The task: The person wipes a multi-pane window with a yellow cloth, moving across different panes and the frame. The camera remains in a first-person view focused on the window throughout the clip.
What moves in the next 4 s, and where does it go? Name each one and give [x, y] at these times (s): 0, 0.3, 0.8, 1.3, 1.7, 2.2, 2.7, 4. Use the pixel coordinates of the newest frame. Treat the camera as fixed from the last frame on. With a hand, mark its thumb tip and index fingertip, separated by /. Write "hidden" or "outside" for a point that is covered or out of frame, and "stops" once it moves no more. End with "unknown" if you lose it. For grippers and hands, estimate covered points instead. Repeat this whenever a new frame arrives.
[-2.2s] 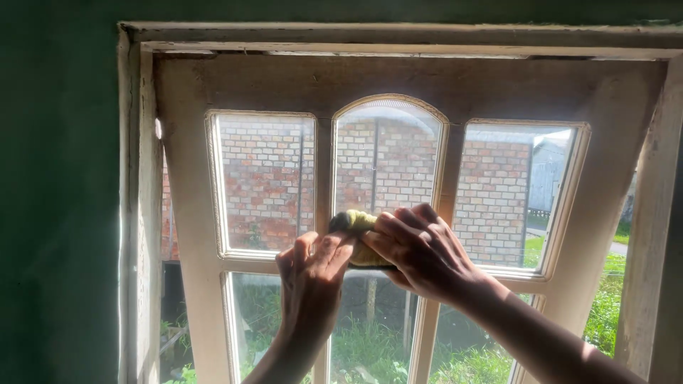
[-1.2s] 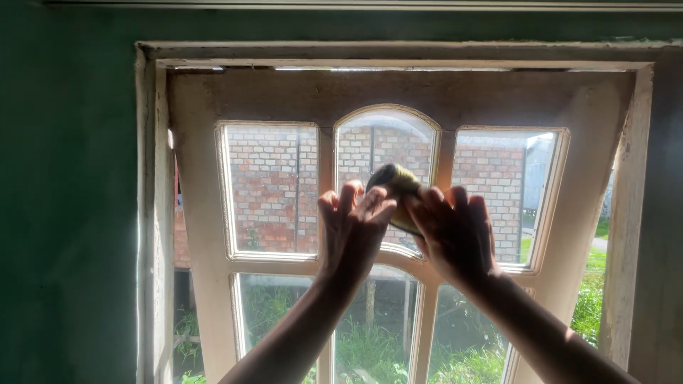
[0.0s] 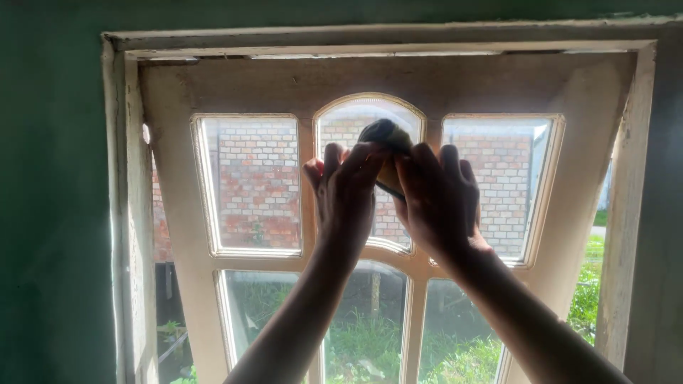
yellow cloth with dark trim: [385, 153] [386, 236] outside outside outside outside outside outside
left hand: [369, 166]/[385, 162] [372, 244]/[387, 241] outside outside outside outside outside outside
right hand: [405, 185]/[407, 168] [400, 270]/[403, 247] outside outside outside outside outside outside

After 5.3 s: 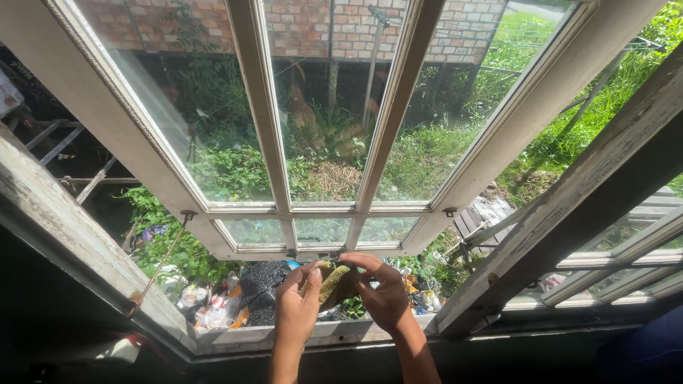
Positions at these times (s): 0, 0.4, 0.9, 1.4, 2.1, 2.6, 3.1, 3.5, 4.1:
yellow cloth with dark trim: [334, 285] [338, 284] [337, 295] [328, 295] [335, 294] [332, 278] [335, 227] outside outside
left hand: [321, 275]/[322, 265] [318, 266]/[322, 267] [337, 280]/[340, 272] [306, 278]/[293, 256] [320, 283]/[323, 275] [298, 270]/[288, 252] [299, 211]/[280, 202] outside outside
right hand: [355, 283]/[342, 260] [362, 273]/[357, 255] [344, 284]/[332, 266] [346, 259]/[339, 255] [342, 278]/[337, 246] [350, 279]/[353, 232] [362, 223]/[370, 188] outside outside

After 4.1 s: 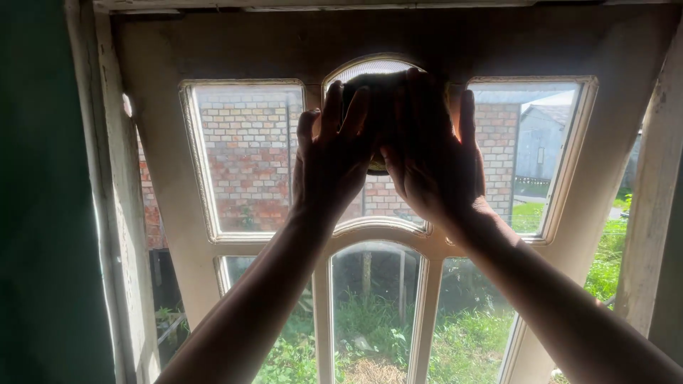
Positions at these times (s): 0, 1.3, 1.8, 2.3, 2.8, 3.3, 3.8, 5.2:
yellow cloth with dark trim: [380, 115] [389, 217] [394, 219] [401, 172] [389, 221] [416, 146] [382, 148] [245, 214]
left hand: [362, 144]/[371, 110] [385, 208]/[374, 206] [388, 215]/[377, 212] [391, 165]/[382, 154] [388, 210]/[368, 212] [410, 133]/[400, 132] [357, 145]/[351, 149] [229, 217]/[230, 217]
right hand: [413, 135]/[401, 91] [404, 214]/[402, 205] [421, 227]/[407, 213] [417, 167]/[415, 160] [401, 217]/[388, 195] [436, 138]/[427, 127] [389, 150]/[378, 145] [269, 224]/[255, 219]

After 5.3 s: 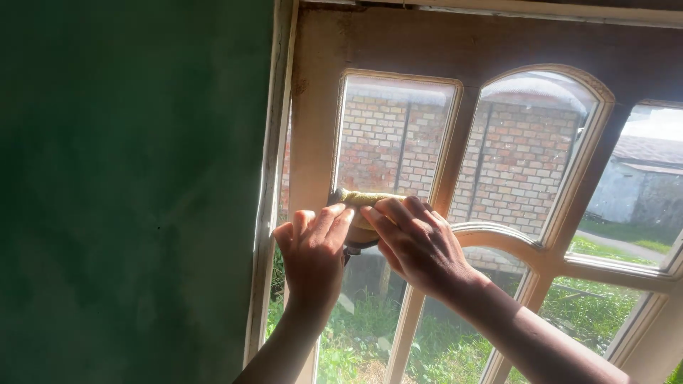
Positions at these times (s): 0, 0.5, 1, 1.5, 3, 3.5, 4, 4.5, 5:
yellow cloth with dark trim: [364, 218] [387, 116] [381, 225] [413, 251] outside outside outside outside outside
left hand: [342, 218]/[351, 213] [367, 124]/[375, 107] [365, 226]/[372, 217] [406, 250]/[418, 234] outside outside outside [662, 297]/[679, 265] [604, 272]/[660, 240]
right hand: [387, 229]/[374, 220] [412, 127]/[394, 92] [402, 233]/[393, 218] [435, 259]/[439, 255] outside outside outside outside outside/[677, 294]

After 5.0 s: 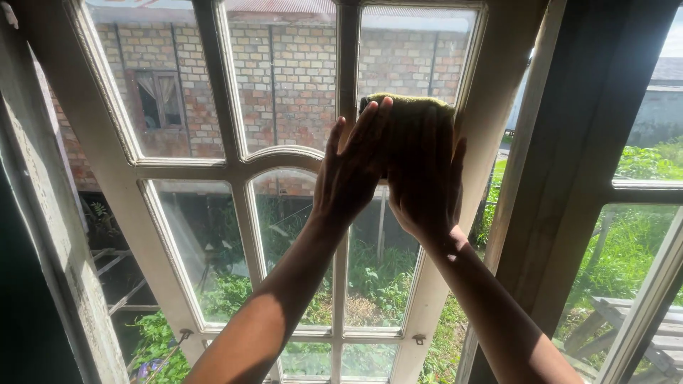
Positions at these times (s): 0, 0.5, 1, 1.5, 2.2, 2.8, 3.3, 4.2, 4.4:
yellow cloth with dark trim: [408, 130] [410, 119] [427, 51] [415, 96] [428, 61] [430, 41] [402, 131] [395, 71] [385, 144]
left hand: [373, 153]/[387, 117] [376, 161]/[382, 144] [386, 101]/[398, 72] [382, 131]/[396, 102] [394, 112]/[409, 82] [391, 94]/[399, 73] [380, 171]/[388, 144] [394, 101]/[381, 94] [378, 169]/[381, 156]
right hand: [397, 154]/[401, 158] [396, 154]/[398, 141] [408, 92]/[422, 64] [407, 129]/[415, 104] [415, 104]/[424, 72] [411, 87]/[422, 74] [399, 166]/[414, 131] [400, 98]/[392, 72] [391, 158]/[386, 144]

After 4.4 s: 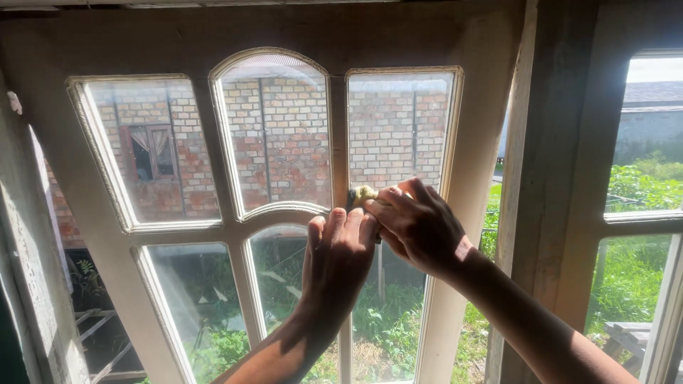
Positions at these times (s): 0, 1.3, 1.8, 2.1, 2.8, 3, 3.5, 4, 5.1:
yellow cloth with dark trim: [368, 205] [431, 164] [358, 208] [271, 210] [242, 87] [269, 83] [295, 202] [258, 122] [281, 189]
left hand: [364, 229]/[366, 217] [413, 208]/[429, 183] [357, 262]/[349, 215] [283, 254]/[263, 216] [254, 154]/[252, 124] [259, 136]/[266, 101] [277, 229]/[290, 201] [174, 220]/[183, 181] [180, 275]/[191, 237]
right hand: [376, 217]/[370, 204] [441, 163]/[447, 158] [387, 229]/[373, 195] [288, 221]/[272, 201] [226, 83]/[246, 79] [284, 105]/[281, 76] [306, 211]/[309, 202] [239, 160]/[249, 110] [295, 213]/[283, 193]

